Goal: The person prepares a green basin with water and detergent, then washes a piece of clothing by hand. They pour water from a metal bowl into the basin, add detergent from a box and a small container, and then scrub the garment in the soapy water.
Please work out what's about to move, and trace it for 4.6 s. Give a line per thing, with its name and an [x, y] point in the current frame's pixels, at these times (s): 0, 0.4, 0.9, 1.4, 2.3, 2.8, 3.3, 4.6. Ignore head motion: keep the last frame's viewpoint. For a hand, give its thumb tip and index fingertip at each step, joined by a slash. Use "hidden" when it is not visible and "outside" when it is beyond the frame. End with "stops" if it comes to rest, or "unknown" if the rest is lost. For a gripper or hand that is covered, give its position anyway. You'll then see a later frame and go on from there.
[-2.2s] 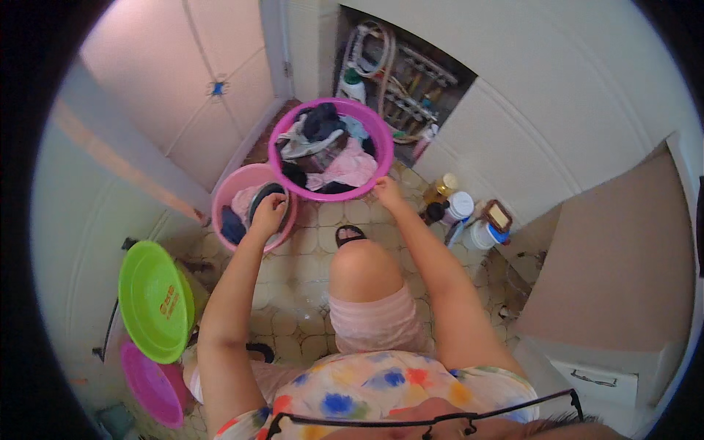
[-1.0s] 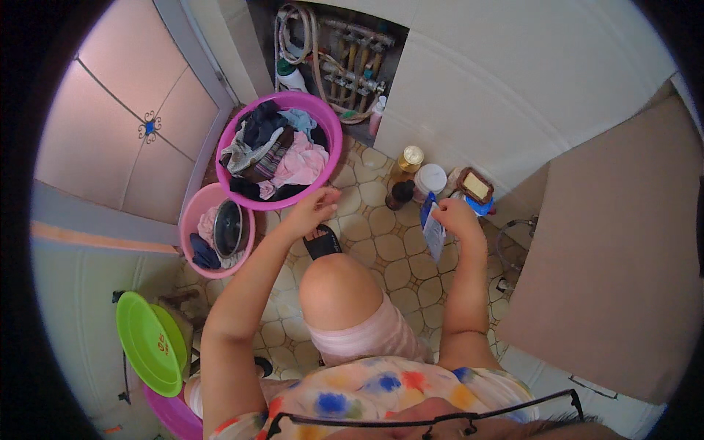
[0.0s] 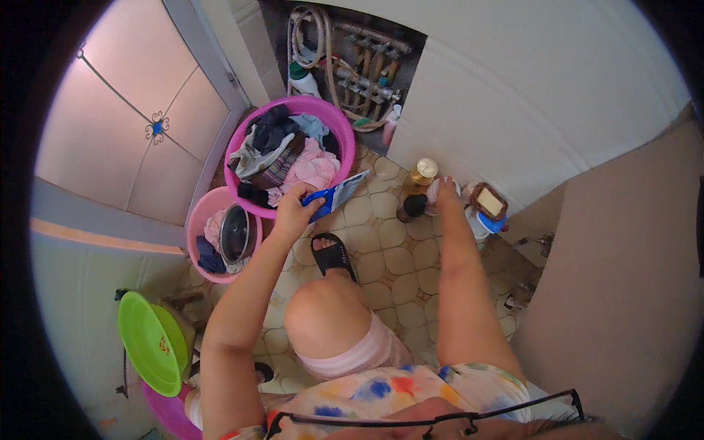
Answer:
blue detergent bag: [334, 195] [322, 204] [270, 238] [233, 284] [221, 333] [173, 345] [133, 336] [111, 331]
white plastic jar: [438, 197] [428, 219] [396, 250] [310, 220] [247, 308] [226, 316] stops
white jar lid: [442, 190] [434, 212] [400, 243] [316, 208] [245, 304] [230, 311] [213, 318] [213, 318]
left hand: [321, 202]/[316, 196] [309, 211]/[305, 205] [258, 245]/[254, 242] [228, 291]/[223, 288] [221, 340]/[216, 341] [175, 360]/[170, 360] [132, 350]/[127, 342] [136, 373]/[137, 367]
right hand: [433, 201]/[441, 176] [427, 224]/[443, 197] [392, 259]/[405, 226] [326, 226]/[307, 186] [262, 311]/[232, 303] [220, 323]/[207, 318] [149, 339]/[147, 325] [122, 333]/[118, 319]

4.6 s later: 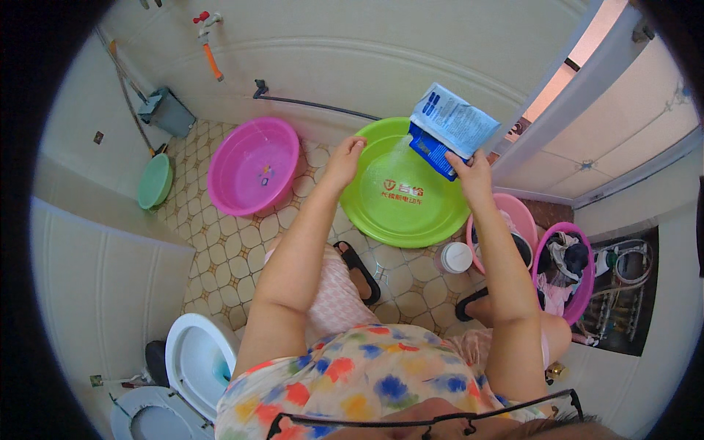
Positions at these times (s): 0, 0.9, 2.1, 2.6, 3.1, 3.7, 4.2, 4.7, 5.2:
blue detergent bag: [449, 131] [501, 160] [500, 153] [495, 162] [483, 162] [488, 184] [516, 191] [465, 184] [452, 185]
left hand: [360, 142]/[363, 141] [372, 144]/[377, 143] [370, 155]/[378, 156] [383, 159]/[389, 159] [454, 199]/[451, 188] [455, 192]/[452, 182] [445, 198]/[443, 173] [435, 203]/[436, 185] [441, 202]/[442, 188]
right hand: [450, 152]/[460, 143] [497, 189]/[506, 176] [494, 181]/[503, 170] [493, 187]/[500, 178] [475, 183]/[472, 173] [518, 196]/[523, 183] [532, 187]/[534, 183] [475, 177]/[474, 178] [461, 181]/[460, 179]

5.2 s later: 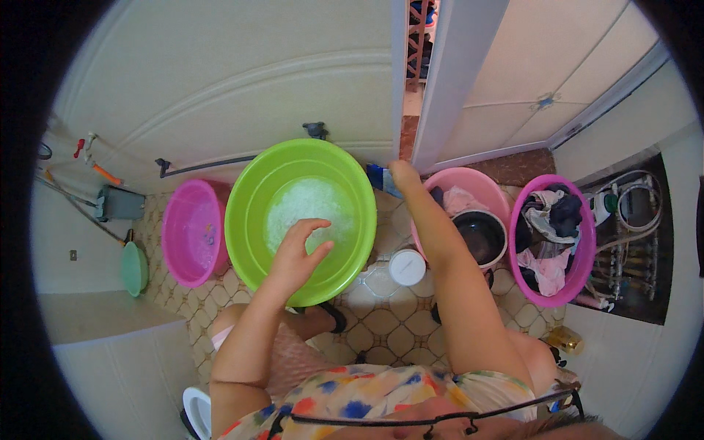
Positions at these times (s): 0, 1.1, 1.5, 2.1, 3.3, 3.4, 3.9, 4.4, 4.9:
blue detergent bag: [384, 180] [395, 189] stops
white jar lid: [408, 266] [399, 263] [403, 269] [401, 269] [403, 265] [398, 265] [399, 265] [435, 233] [433, 243]
left hand: [329, 245]/[326, 226] [394, 326]/[397, 304] [403, 292]/[390, 260] [401, 287]/[393, 254] [401, 278]/[397, 253] [397, 279]/[394, 255] [393, 284]/[386, 254] [386, 288]/[381, 259] [388, 289]/[392, 264]
right hand: [392, 171]/[391, 169] [398, 278]/[397, 247] [397, 284]/[411, 250] [402, 286]/[403, 252] [390, 275]/[389, 265] [386, 288]/[381, 279] [397, 280]/[402, 247] [456, 234]/[457, 238] [414, 272]/[409, 269]

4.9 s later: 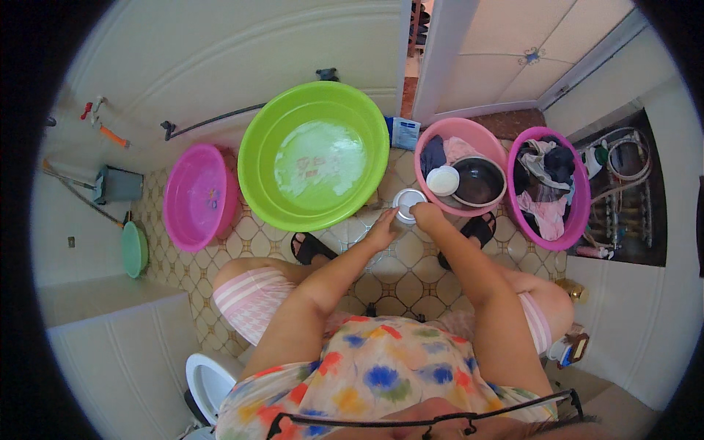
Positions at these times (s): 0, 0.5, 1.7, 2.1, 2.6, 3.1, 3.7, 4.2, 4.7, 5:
small white scoop: [409, 207] [408, 206] [410, 206] [444, 186] [370, 125] [313, 127] [332, 120] [337, 124] [341, 122] [349, 130]
left hand: [394, 233]/[398, 208] [394, 234]/[399, 209] [391, 216]/[393, 200] [398, 213]/[400, 207] [305, 164]/[312, 157] [286, 170]/[291, 163] [283, 178]/[293, 171] [281, 182]/[292, 174] [285, 183]/[296, 175] [292, 185]/[303, 177]
right hand: [420, 217]/[413, 214] [404, 210]/[404, 212] [428, 201]/[425, 203] [448, 190]/[445, 188] [410, 120]/[408, 118] [337, 110]/[339, 109] [358, 103]/[360, 100] [366, 103]/[367, 102] [371, 107]/[372, 106] [381, 110]/[382, 109]

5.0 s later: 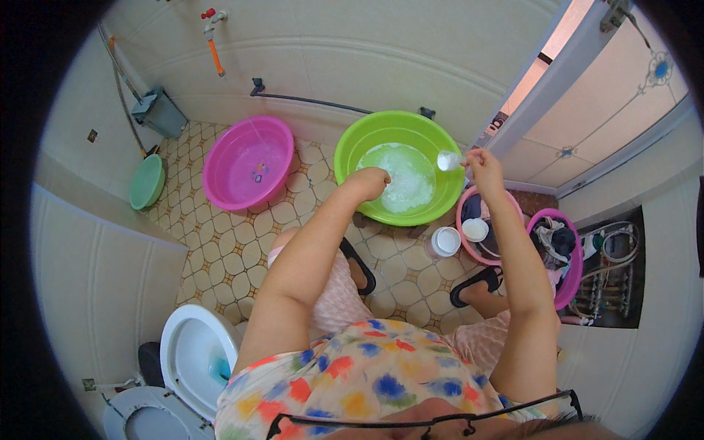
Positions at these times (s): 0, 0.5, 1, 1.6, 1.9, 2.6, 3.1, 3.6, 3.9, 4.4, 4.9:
white plastic jar: [443, 242] [443, 242] [443, 242] [443, 242] [443, 242] [443, 242] [443, 242] [445, 230] [446, 222] [449, 206] [449, 206]
white jar lid: [474, 229] [474, 229] [474, 229] [474, 229] [476, 231] [450, 239] [447, 239] [449, 224] [449, 215] [450, 199] [450, 199]
small white scoop: [449, 161] [453, 168] [479, 207] [448, 240] [448, 240] hidden hidden hidden hidden hidden hidden
left hand: [376, 184]/[385, 183] [382, 188]/[390, 186] [391, 196]/[398, 195] [398, 199]/[404, 198] [401, 196]/[407, 196] [410, 198]/[414, 195] [409, 196]/[410, 193] [396, 194]/[398, 191] [395, 176]/[399, 173] [395, 172]/[399, 167] [416, 199]/[417, 196]
right hand: [470, 156]/[469, 156] [477, 166]/[475, 164] [501, 206]/[497, 207] [478, 233]/[482, 234] [479, 241]/[484, 244] [446, 257]/[448, 248] [448, 249]/[445, 238] [452, 209]/[452, 196] [481, 185]/[483, 170] [487, 190]/[488, 174] [481, 234]/[482, 229]

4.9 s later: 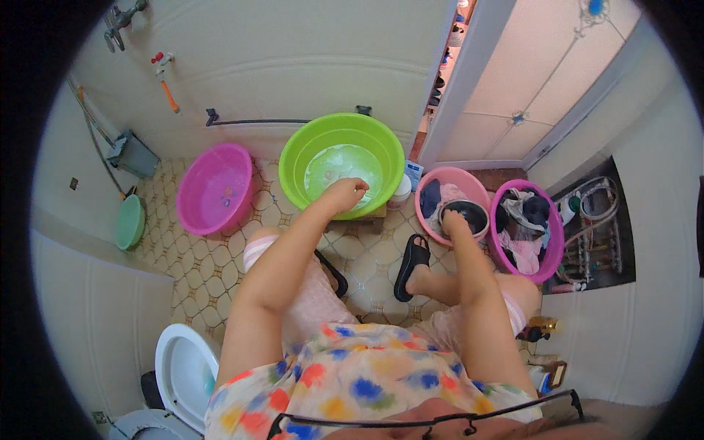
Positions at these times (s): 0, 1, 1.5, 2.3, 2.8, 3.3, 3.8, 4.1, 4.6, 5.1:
metal bowl: [465, 219] [438, 158] [252, 143] [210, 192] [215, 197] [237, 187] [221, 164] [230, 133] [298, 133] [313, 141]
left hand: [363, 192]/[365, 189] [350, 167]/[351, 160] [235, 155]/[252, 160] [212, 203]/[202, 212] [220, 213]/[205, 215] [241, 202]/[244, 201] [224, 185]/[228, 186] [225, 160]/[231, 161] [282, 158]/[289, 159] [296, 160]/[301, 159]
right hand: [446, 219]/[447, 214] [440, 150]/[445, 145] [273, 161]/[267, 156] [298, 143]/[292, 137] [294, 138]/[288, 135] [296, 130]/[292, 128] [323, 143]/[321, 139] [342, 155]/[342, 153] [347, 168]/[346, 167] [358, 177]/[358, 174]

